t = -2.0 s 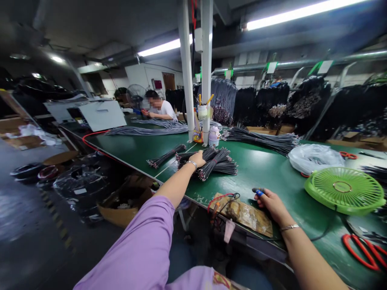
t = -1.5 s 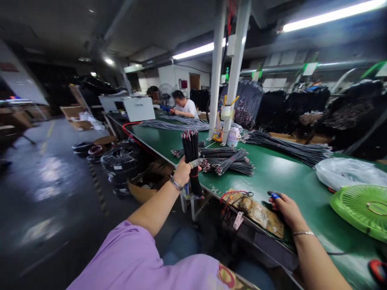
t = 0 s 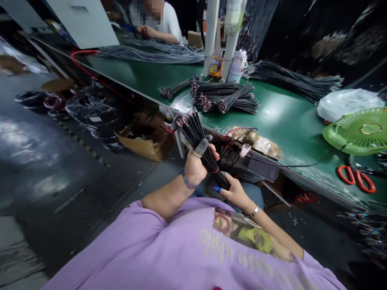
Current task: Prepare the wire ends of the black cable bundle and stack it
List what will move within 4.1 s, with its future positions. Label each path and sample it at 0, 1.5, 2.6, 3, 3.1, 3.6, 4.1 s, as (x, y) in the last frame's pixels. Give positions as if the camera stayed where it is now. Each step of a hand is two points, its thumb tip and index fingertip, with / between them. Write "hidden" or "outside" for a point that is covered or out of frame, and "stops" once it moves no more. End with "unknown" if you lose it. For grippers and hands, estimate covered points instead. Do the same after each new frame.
black cable bundle: (204, 151) (198, 148) (217, 181) (211, 160) (212, 161) (209, 157) (211, 156)
left hand: (207, 141)/(212, 141) (228, 165)/(225, 163) (216, 191)/(214, 185) (218, 155)/(219, 159) (218, 152)/(222, 155) (222, 156)/(222, 153) (221, 152)/(222, 150)
right hand: (215, 188)/(215, 177) (235, 164)/(225, 168) (227, 172)/(223, 181) (206, 185)/(206, 169) (203, 183)/(204, 173) (210, 180)/(207, 176) (210, 180)/(210, 172)

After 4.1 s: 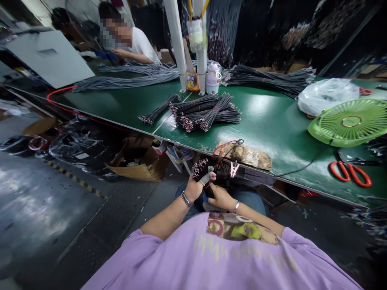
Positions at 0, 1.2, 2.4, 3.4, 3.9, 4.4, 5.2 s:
black cable bundle: (203, 176) (218, 186) (214, 185) (215, 184) (215, 183) (214, 171) (213, 178)
left hand: (211, 174)/(212, 170) (229, 197)/(224, 198) (226, 197)/(223, 192) (226, 194)/(224, 191) (226, 194)/(223, 189) (228, 179)/(224, 175) (226, 186)/(223, 183)
right hand: (208, 199)/(207, 190) (227, 190)/(225, 188) (231, 187)/(230, 188) (227, 190)/(225, 188) (235, 179)/(233, 183) (237, 159)/(229, 166) (238, 173)/(231, 179)

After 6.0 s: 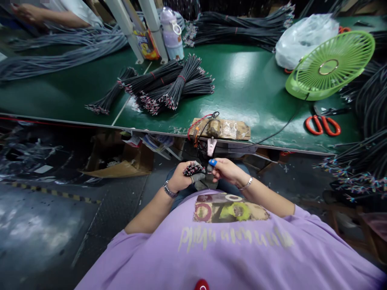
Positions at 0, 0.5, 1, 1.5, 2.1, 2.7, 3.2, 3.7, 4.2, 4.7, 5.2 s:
black cable bundle: (193, 170) (195, 172) (196, 169) (190, 154) (191, 152) (194, 152) (192, 160) (193, 163) (196, 165) (197, 166) (190, 164)
left hand: (205, 177)/(203, 173) (200, 175)/(202, 172) (204, 175)/(202, 170) (203, 161)/(201, 157) (206, 160)/(203, 154) (208, 160)/(205, 154) (204, 163)/(202, 162) (209, 170)/(205, 169) (210, 172)/(207, 169) (207, 171)/(205, 167) (206, 167)/(202, 162)
right hand: (207, 163)/(212, 169) (205, 167)/(209, 173) (205, 174)/(209, 176) (215, 142)/(209, 153) (219, 135)/(206, 145) (218, 135)/(206, 145) (213, 165)/(211, 165) (208, 169)/(209, 170) (210, 168)/(209, 165) (214, 163)/(211, 164) (213, 163)/(212, 166)

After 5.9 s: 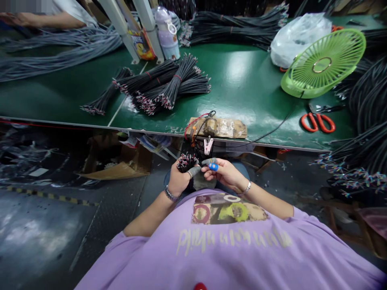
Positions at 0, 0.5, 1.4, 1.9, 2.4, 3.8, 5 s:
black cable bundle: (186, 164) (188, 165) (183, 154) (188, 151) (190, 158) (193, 160) (188, 164)
left hand: (202, 167)/(197, 163) (201, 169)/(195, 164) (198, 159)/(194, 154) (203, 159)/(199, 154) (203, 166)/(199, 161) (205, 171)/(203, 163) (200, 168)/(197, 164)
right hand: (209, 166)/(207, 166) (210, 165)/(206, 167) (213, 135)/(204, 145) (212, 134)/(204, 144) (216, 145)/(208, 156) (200, 165)/(203, 162) (207, 163)/(205, 164)

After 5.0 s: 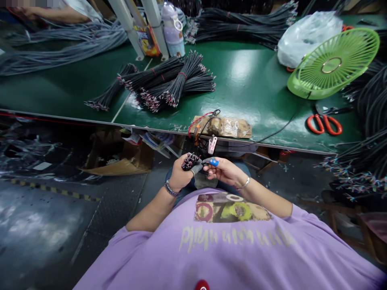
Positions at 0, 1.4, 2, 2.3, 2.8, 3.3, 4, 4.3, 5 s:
black cable bundle: (191, 163) (193, 164) (188, 151) (192, 151) (191, 155) (197, 159) (195, 160) stops
left hand: (203, 167)/(200, 163) (205, 173)/(202, 167) (203, 156)/(199, 152) (207, 158)/(203, 153) (206, 162)/(203, 158) (210, 170)/(208, 157) (209, 169)/(205, 167) (208, 171)/(204, 164) (209, 171)/(207, 164)
right hand: (210, 162)/(208, 163) (207, 168)/(209, 170) (215, 135)/(208, 144) (215, 134)/(208, 143) (220, 141)/(211, 152) (206, 162)/(207, 159) (208, 165)/(207, 162) (212, 160)/(209, 162) (213, 162)/(209, 162)

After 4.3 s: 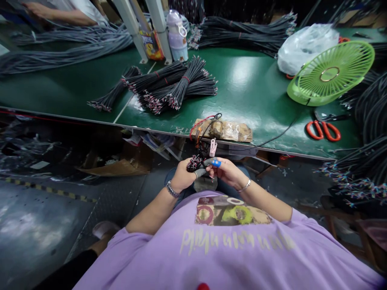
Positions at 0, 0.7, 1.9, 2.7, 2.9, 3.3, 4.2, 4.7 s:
black cable bundle: (195, 164) (197, 164) (195, 162) (188, 158) (188, 155) (192, 151) (195, 158) (199, 164)
left hand: (208, 173)/(205, 166) (210, 174)/(208, 167) (208, 171)/(205, 164) (204, 167)/(199, 161) (204, 163)/(199, 158) (207, 161)/(202, 155) (207, 167)/(205, 162) (209, 175)/(209, 166)
right hand: (213, 163)/(209, 164) (213, 165)/(210, 165) (211, 169)/(209, 165) (217, 151)/(211, 158) (214, 147)/(211, 154) (217, 137)/(209, 146) (218, 151)/(212, 161) (205, 168)/(207, 163)

